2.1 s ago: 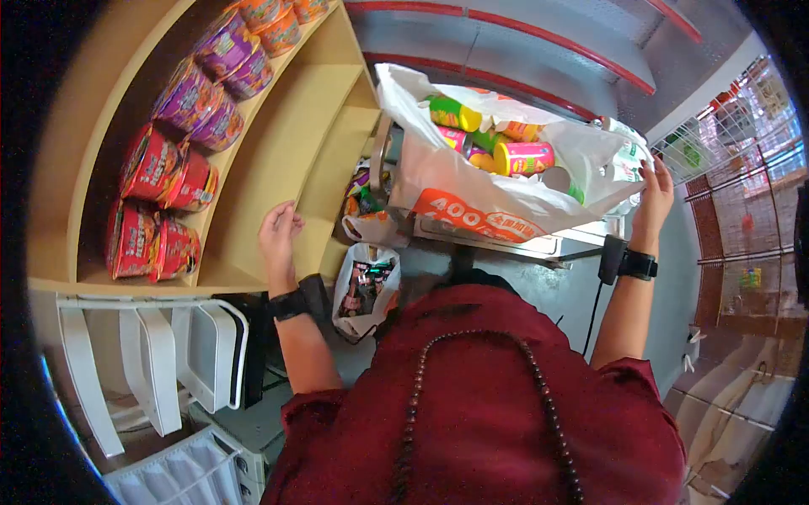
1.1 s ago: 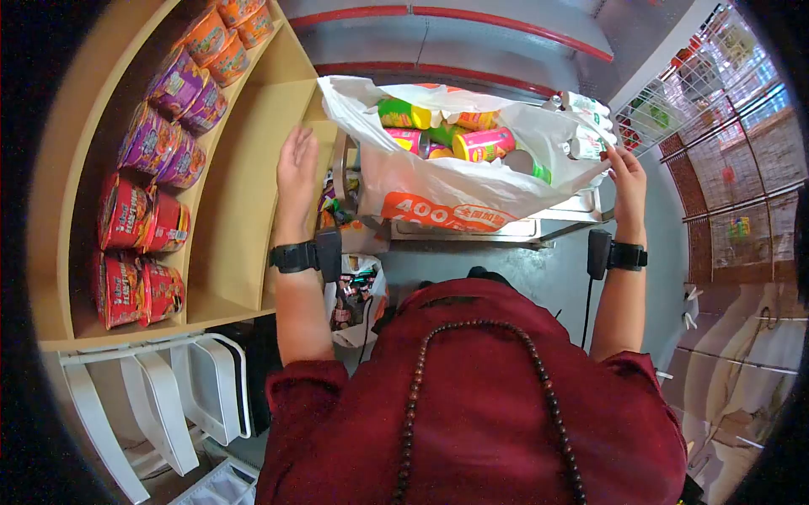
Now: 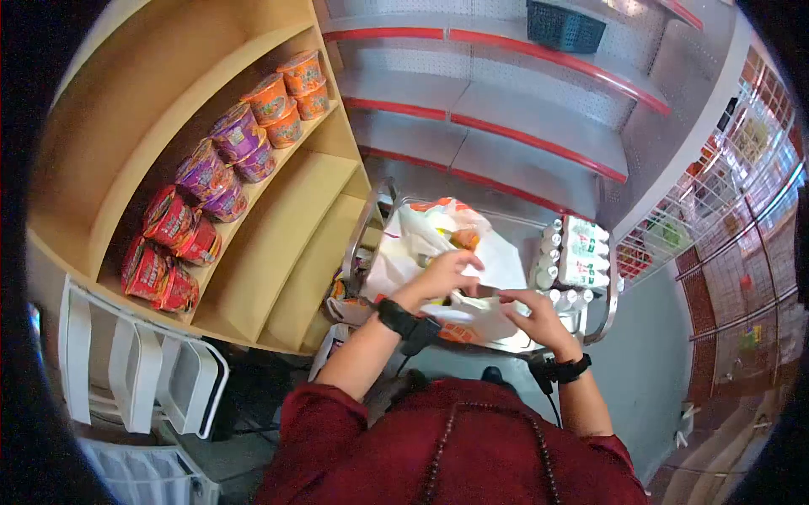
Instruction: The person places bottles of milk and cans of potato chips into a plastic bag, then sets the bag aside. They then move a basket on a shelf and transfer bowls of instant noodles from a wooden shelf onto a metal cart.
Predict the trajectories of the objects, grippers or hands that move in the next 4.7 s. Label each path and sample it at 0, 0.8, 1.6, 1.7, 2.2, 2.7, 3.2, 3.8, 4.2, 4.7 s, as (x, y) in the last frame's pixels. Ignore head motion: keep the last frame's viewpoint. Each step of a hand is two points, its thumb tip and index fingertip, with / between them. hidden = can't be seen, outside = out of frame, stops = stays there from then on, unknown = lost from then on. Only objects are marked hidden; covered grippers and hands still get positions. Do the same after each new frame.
white plastic bag of chip cans: (445, 271) (614, 385) (397, 407) (398, 405) (396, 409) (397, 399) hidden hidden hidden hidden
metal cart: (499, 259) (499, 259) (499, 259) (499, 259) (499, 259) (467, 257) (485, 255) (486, 246) (487, 248) (470, 255)
left hand: (474, 278)/(478, 267) (265, 409)/(271, 385) (370, 430)/(370, 430) (372, 429)/(369, 429) (387, 427)/(389, 428) (332, 328)/(339, 327) (355, 253)/(347, 259) (364, 229)/(352, 235) (366, 228)/(352, 235) (371, 272)/(360, 270)
right hand: (513, 310)/(508, 294) (648, 277)/(646, 269) (635, 286)/(636, 276) (635, 293)/(636, 283) (626, 311)/(627, 303) (605, 322)/(614, 318) (607, 298)/(611, 307) (606, 306)/(607, 315) (620, 260)/(631, 256) (572, 32)/(584, 13)

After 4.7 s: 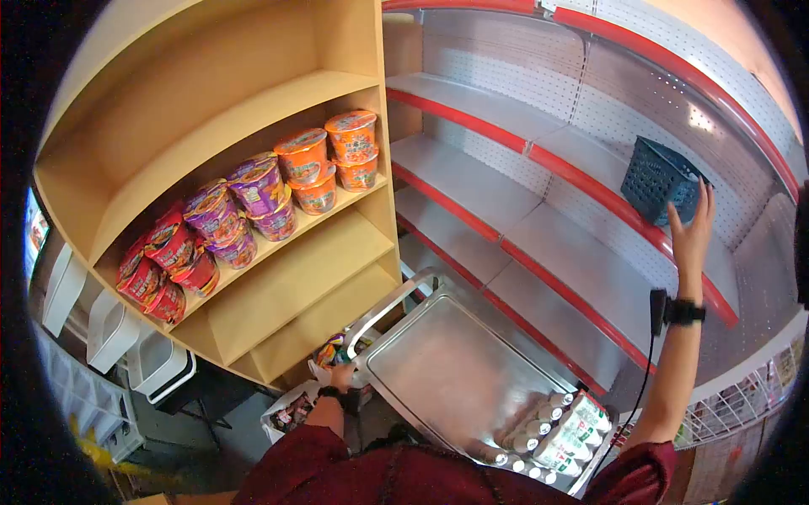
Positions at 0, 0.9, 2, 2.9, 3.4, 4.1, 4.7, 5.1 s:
dark teal plastic basket: (662, 182) (614, 303) (693, 206) stops
stack of two red noodle bowls: (183, 252) (183, 252) (183, 252) (183, 252) (183, 252) (177, 253) (179, 261) (205, 271)
stack of two purple noodle bowls: (220, 225) (220, 225) (220, 225) (220, 225) (220, 225) (219, 222) (220, 236) (251, 248)
left hand: (355, 368)/(347, 360) (337, 333)/(339, 331) (323, 348)/(326, 348) (332, 340)/(335, 341) (222, 306)/(228, 305) (174, 272)/(178, 281) (176, 288)/(178, 295) (191, 299)/(192, 306)
right hand: (676, 206)/(701, 184) (611, 390)/(627, 377) (699, 228)/(705, 207) (602, 234)/(608, 213) (340, 282)/(340, 275) (228, 234)/(229, 240) (239, 246)/(240, 249) (284, 262)/(283, 267)

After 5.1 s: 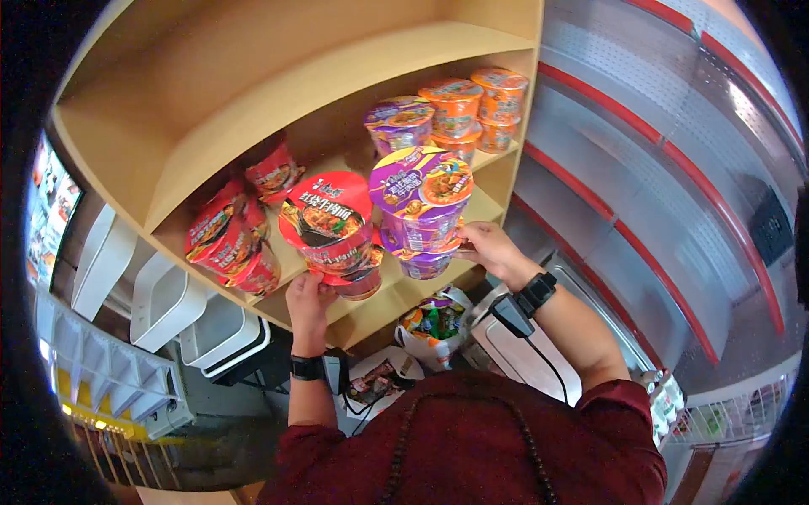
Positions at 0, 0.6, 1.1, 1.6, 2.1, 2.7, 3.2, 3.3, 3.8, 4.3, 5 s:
stack of two red noodle bowls: (334, 234) (575, 251) (543, 303) (531, 311) stops
stack of two purple noodle bowls: (421, 208) (646, 276) (600, 289) (579, 281) (584, 277) stops
stack of two red noodle bowls: (233, 250) (233, 250) (233, 250) (233, 250) (233, 250) (233, 250) (230, 249) (228, 250) (232, 254) (358, 212) (635, 347)
stack of two purple noodle bowls: (401, 129) (401, 129) (401, 129) (401, 129) (401, 129) (401, 129) (402, 147) (404, 148) (399, 164) (574, 198) (671, 313)
left hand: (318, 271)/(319, 280) (542, 273)/(541, 275) (515, 318)/(514, 319) (505, 328)/(506, 324) (467, 311)/(466, 318) (289, 264)/(297, 267) (226, 281)/(238, 289) (227, 279)/(237, 287) (229, 292)/(237, 301) (334, 259)/(338, 262) (583, 336)/(589, 334)
right hand: (461, 228)/(454, 234) (650, 308)/(643, 312) (607, 315)/(600, 317) (581, 308)/(577, 309) (625, 291)/(625, 293) (444, 181)/(441, 179) (427, 155)/(427, 162) (426, 156)/(427, 163) (435, 170)/(435, 181) (598, 224)/(590, 233) (669, 343)/(663, 344)

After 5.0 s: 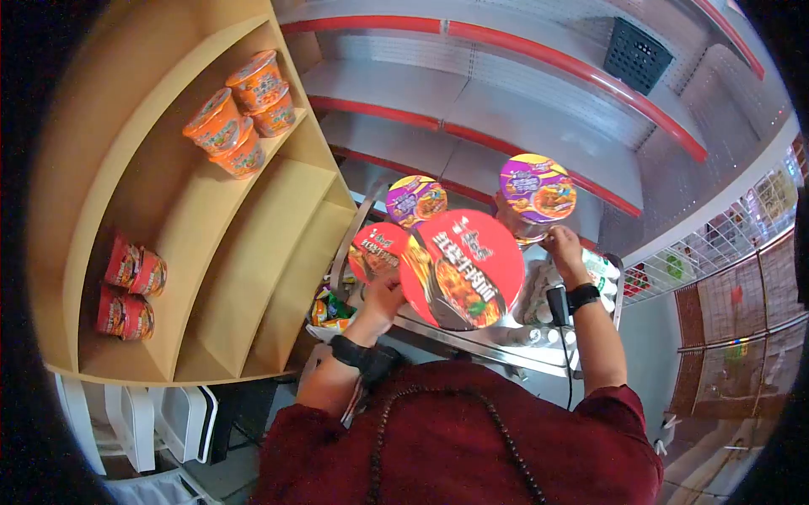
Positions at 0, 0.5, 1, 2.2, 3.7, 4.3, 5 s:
stack of two red noodle bowls: (460, 270) (447, 288) (437, 292) (430, 304) stops
stack of two purple noodle bowls: (533, 197) (478, 219) (470, 234) stops
stack of two red noodle bowls: (135, 266) (135, 266) (135, 266) (135, 266) (147, 249) (169, 211) (582, 199)
stack of two red noodle bowls: (124, 314) (124, 314) (124, 314) (124, 316) (136, 313) (154, 285) (305, 183)
left hand: (408, 275)/(416, 270) (420, 316)/(422, 317) (410, 312)/(413, 314) (125, 340)/(128, 339) (140, 338)/(137, 331) (153, 329)/(149, 312) (280, 240)/(279, 215)
right hand: (552, 228)/(545, 231) (499, 239)/(492, 244) (481, 260)/(478, 266) (229, 224)/(227, 219) (162, 243)/(165, 238) (202, 220)/(207, 202) (599, 233)/(595, 224)

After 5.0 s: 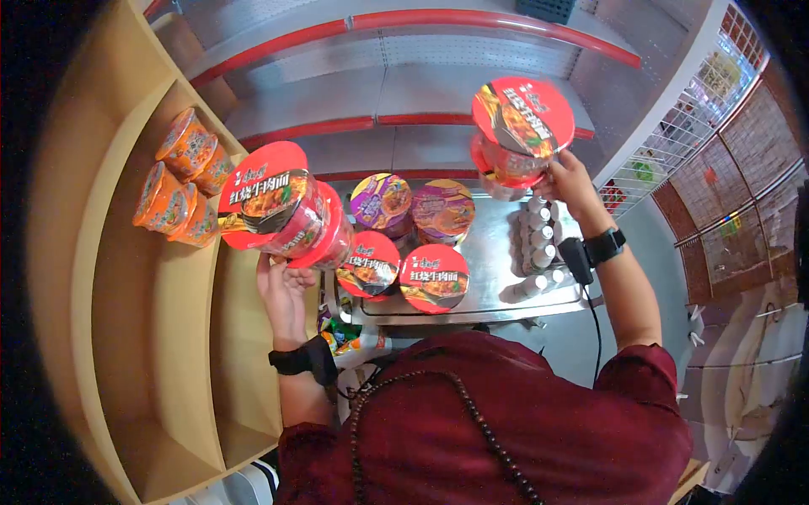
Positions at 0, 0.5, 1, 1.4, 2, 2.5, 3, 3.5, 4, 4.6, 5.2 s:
stack of two red noodle bowls: (520, 136) (508, 189) (497, 204) (499, 201) (502, 194) stops
stack of two red noodle bowls: (283, 208) (298, 213) (398, 200) (527, 225) (526, 271) (506, 273) stops
orange noodle bowl: (185, 141) (185, 141) (185, 141) (185, 141) (185, 141) (185, 141) (185, 141) (185, 141) (185, 141) (186, 139) (244, 114)
left hand: (279, 262)/(271, 244) (292, 267)/(280, 250) (373, 250)/(375, 241) (485, 255)/(479, 235) (496, 299)/(481, 275) (488, 296)/(473, 280) (407, 326)/(410, 329) (184, 253)/(188, 251) (170, 231)/(171, 227) (145, 236)/(144, 234) (135, 218)/(138, 218)
right hand: (545, 157)/(540, 152) (518, 213)/(526, 203) (504, 225)/(506, 218) (557, 226)/(544, 229) (539, 244)/(528, 247) (517, 244)/(505, 252) (550, 210)/(544, 213) (372, 165)/(373, 166) (214, 150)/(221, 144) (197, 119)/(203, 125) (284, 94)/(287, 101)

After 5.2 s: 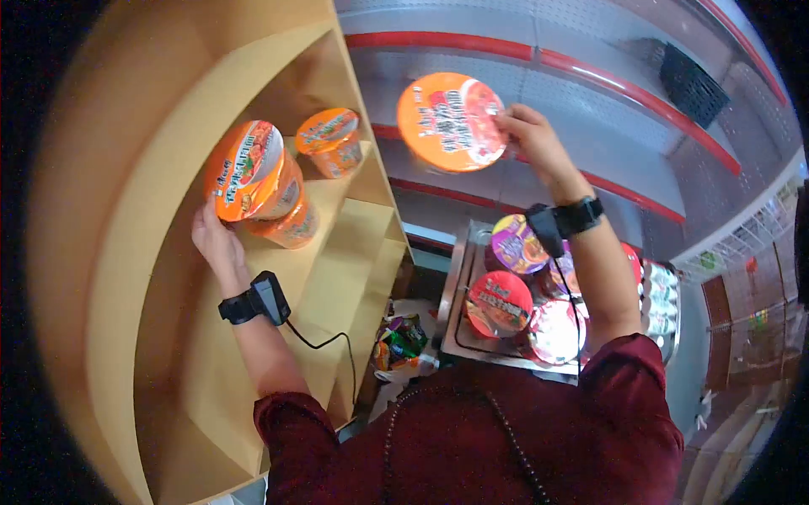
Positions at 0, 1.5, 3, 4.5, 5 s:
dark teal plastic basket: (691, 86) (691, 86) (691, 86) outside outside
orange noodle bowl: (453, 122) (418, 163) stops
orange noodle bowl: (253, 172) (341, 129) stops
orange noodle bowl: (287, 221) (287, 221) (279, 195) stops
orange noodle bowl: (330, 141) (330, 141) (422, 169) (341, 249) (341, 249)
left hand: (214, 198)/(219, 197) (278, 243)/(274, 242) (247, 208)/(258, 192) (213, 237)/(220, 234) (249, 415)/(253, 410)
right hand: (498, 116)/(498, 126) (477, 175)/(482, 162) (481, 190)/(493, 169) outside outside

